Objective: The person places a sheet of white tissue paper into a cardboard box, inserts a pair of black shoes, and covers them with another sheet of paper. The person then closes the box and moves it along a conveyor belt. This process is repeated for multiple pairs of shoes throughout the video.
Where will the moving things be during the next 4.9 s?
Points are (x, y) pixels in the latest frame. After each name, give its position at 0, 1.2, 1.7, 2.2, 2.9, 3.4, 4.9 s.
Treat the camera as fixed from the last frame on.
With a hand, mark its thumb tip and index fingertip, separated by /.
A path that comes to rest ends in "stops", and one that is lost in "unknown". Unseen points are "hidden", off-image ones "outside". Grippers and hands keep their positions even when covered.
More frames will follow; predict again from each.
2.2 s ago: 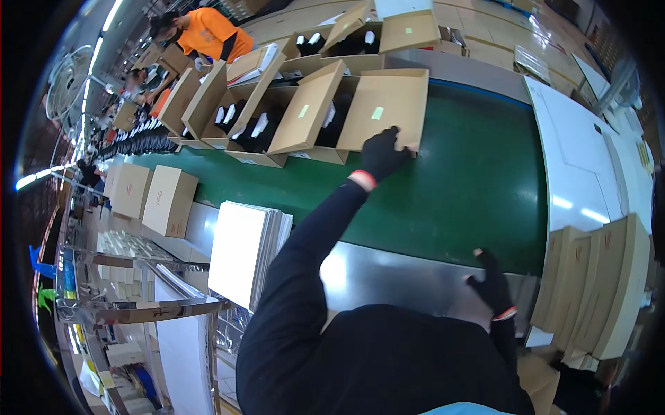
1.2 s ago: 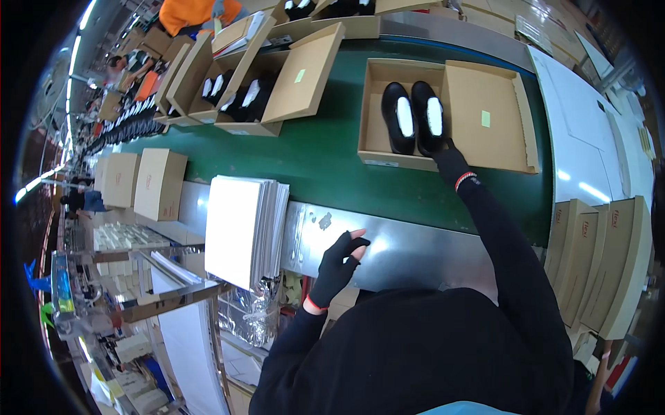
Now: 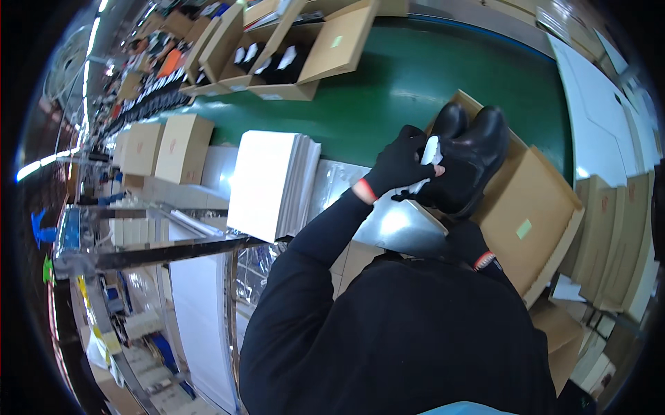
cardboard shoe box with hinged lid: (497, 197) (485, 188) (523, 214) stops
black ankle boot: (445, 135) (328, 191) stops
black ankle boot: (470, 161) (371, 195) stops
long translucent tissue paper: hidden (200, 318) (192, 309) (347, 228) (453, 200) (502, 210) (498, 204)
left hand: (440, 172)/(427, 142) (214, 253)/(213, 258) (190, 284)/(199, 271) (361, 223)/(367, 200) (387, 127)/(402, 109) (426, 112)/(425, 104) (444, 226)/(435, 208)
right hand: (443, 240)/(446, 226) (456, 237)/(451, 221) (454, 210)/(449, 211) (518, 163)/(523, 149) (613, 267)/(616, 261) (546, 240)/(583, 221) (470, 199)/(489, 158)

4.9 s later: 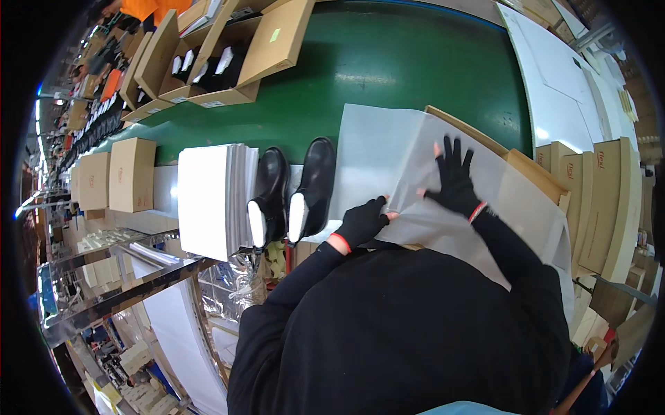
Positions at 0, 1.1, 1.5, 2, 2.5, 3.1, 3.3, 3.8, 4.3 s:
black ankle boot: (269, 195) (269, 195) (269, 195) (270, 192) (340, 212) (452, 185) (442, 176) (434, 172) (434, 172)
long translucent tissue paper: (452, 187) (466, 198) (459, 195) (458, 192) (485, 224) (495, 212) (490, 214) (486, 210) (489, 207)
left hand: (395, 216)/(384, 197) (387, 227)/(383, 200) (355, 231)/(347, 209) (266, 222)/(253, 219) (266, 133)/(282, 145) (391, 208)/(396, 180) (386, 209)/(395, 182) (371, 182)/(360, 163) (377, 153)/(367, 139)
right hand: (422, 184)/(438, 138) (456, 182)/(466, 149) (434, 219)/(442, 172) (424, 228)/(428, 174) (397, 202)/(377, 165) (468, 177)/(452, 172) (458, 169)/(443, 165) (456, 193)/(442, 194) (477, 222)/(470, 210)

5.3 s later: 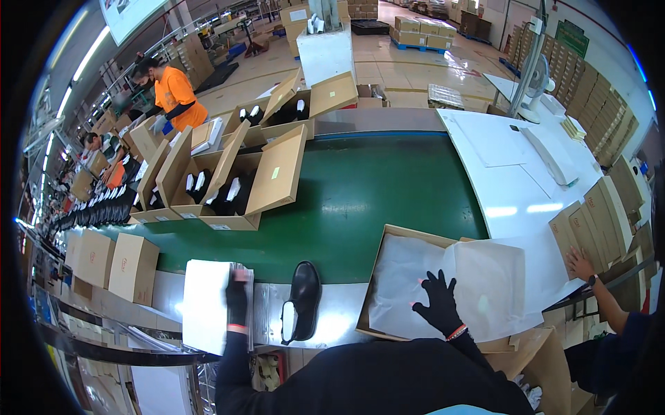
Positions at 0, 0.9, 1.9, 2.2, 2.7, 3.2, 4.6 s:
cardboard shoe box with hinged lid: (442, 287) (442, 287) (442, 287) (442, 287) (442, 287) (442, 287) (532, 274)
black ankle boot: (301, 303) (301, 303) (301, 303) (305, 303) (391, 286) (439, 299) hidden
long translucent tissue paper: (442, 285) (453, 291) (460, 305) (462, 305) (460, 305) (466, 291) (506, 283)
white paper sheet: (206, 306) (198, 252) (420, 282) (420, 275) (420, 275) (420, 275) hidden
left hand: (243, 282)/(241, 277) (164, 267)/(161, 261) (411, 288)/(397, 256) (317, 313)/(305, 287) (377, 293)/(378, 278) (431, 301)/(431, 279) (388, 306)/(390, 278)
right hand: (411, 306)/(421, 281) (409, 311)/(417, 287) (490, 313)/(503, 299) (511, 307)/(531, 300) (482, 317)/(488, 316) (494, 308)/(495, 294) (580, 258)/(586, 239)

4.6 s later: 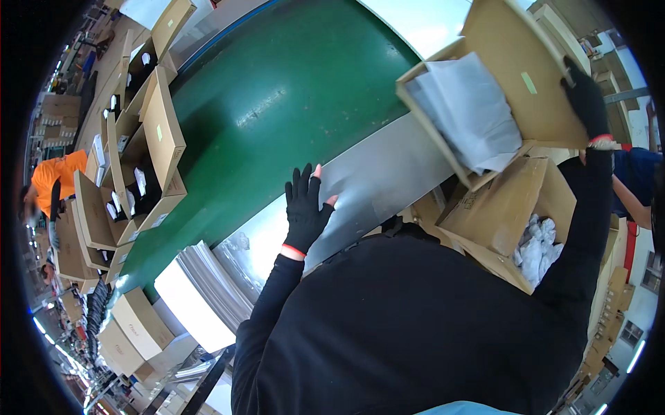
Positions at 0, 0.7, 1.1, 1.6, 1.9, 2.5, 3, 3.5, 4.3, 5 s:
cardboard shoe box with hinged lid: (499, 99) (517, 75) (515, 66) (515, 66) (515, 66) (515, 66) hidden hidden hidden hidden
cardboard shoe box with hinged lid: (152, 156) (152, 156) (159, 157) (327, 67) (365, 64) (381, 128) stops
black ankle boot: hidden hidden (140, 198) (273, 109) (302, 97) (306, 142) (227, 237) (229, 248) (229, 238) (216, 260)
black ankle boot: hidden hidden (152, 175) (307, 83) (342, 79) (350, 138) (357, 130) (254, 173) (265, 210) (247, 254)
left hand: (336, 199)/(319, 168) (308, 194)/(291, 174) (206, 124)/(200, 128) (319, 126)/(305, 99) (262, 201)/(249, 183) (315, 172)/(289, 142) (211, 289)/(188, 265) (226, 303)/(224, 301) (240, 277)/(224, 273) (224, 398)/(231, 395)
right hand: (557, 78)/(558, 55) (471, 78)/(471, 62) (338, 165)/(326, 151) (331, 137)/(324, 130) (348, 134)/(346, 127) (359, 142)/(367, 116) (347, 112)/(351, 102) (227, 175)/(223, 161) (247, 219)/(244, 207) (231, 272)/(227, 267)

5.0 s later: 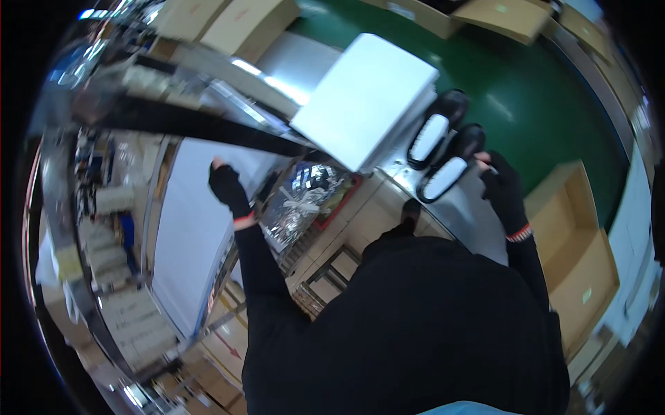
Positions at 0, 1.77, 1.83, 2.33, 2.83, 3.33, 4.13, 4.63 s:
black ankle boot: (436, 128) (436, 128) (436, 128) (436, 128) (436, 128) (436, 128) (436, 128) (458, 122)
long translucent tissue paper: (203, 223) (560, 243) (561, 244) (563, 239) (572, 256) (566, 255) (554, 261) (544, 256)
left hand: (227, 156)/(233, 164) (531, 168)/(519, 148) (536, 190)/(529, 170) (521, 235)/(524, 209) (524, 233)/(535, 219) (528, 247)/(532, 223) (517, 257)/(519, 235) (459, 183)/(458, 162)
right hand: (483, 168)/(481, 158) (587, 345)/(592, 341) (584, 349)/(589, 345) (585, 286)/(609, 271) (587, 199)/(588, 201) (557, 245)/(585, 222) (539, 265)/(567, 240) (526, 267)/(552, 237)

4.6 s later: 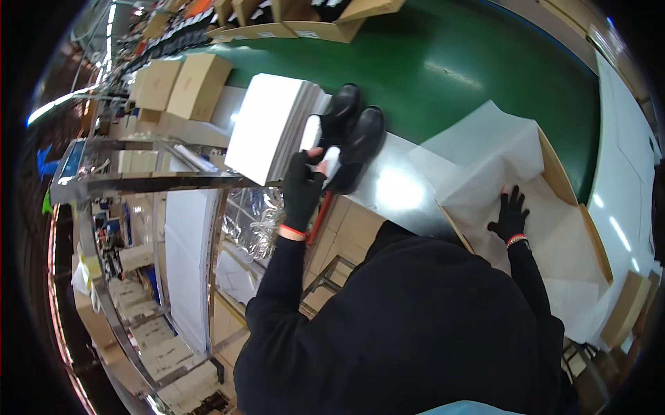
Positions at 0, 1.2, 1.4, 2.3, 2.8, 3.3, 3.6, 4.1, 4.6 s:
cardboard shoe box with hinged lid: (530, 223) (530, 223) (530, 223) (530, 223) (518, 236) (512, 238) stops
black ankle boot: (332, 117) (543, 210) (533, 209) (567, 206) (567, 206) hidden hidden hidden hidden
long translucent tissue paper: (509, 207) (553, 243) (552, 244) (538, 241) (555, 250) (521, 235) (508, 236) (507, 229) (506, 244)
white paper sheet: (264, 127) (264, 127) (264, 127) (264, 127) (264, 127) (264, 127) (264, 127) (275, 127) (343, 84)
left hand: (330, 170)/(321, 153) (470, 180)/(471, 158) (462, 199)/(478, 174) (440, 167)/(442, 154) (476, 207)/(475, 207) (457, 229)/(475, 198) (450, 223)/(465, 197) (261, 118)/(241, 114) (288, 54)/(295, 45)
right hand: (493, 226)/(510, 183) (546, 208)/(532, 195) (542, 203)/(531, 195) (502, 269)/(517, 259) (452, 256)/(457, 242) (438, 222)/(458, 196) (515, 217)/(534, 198) (511, 307)/(521, 286) (505, 314)/(525, 292)

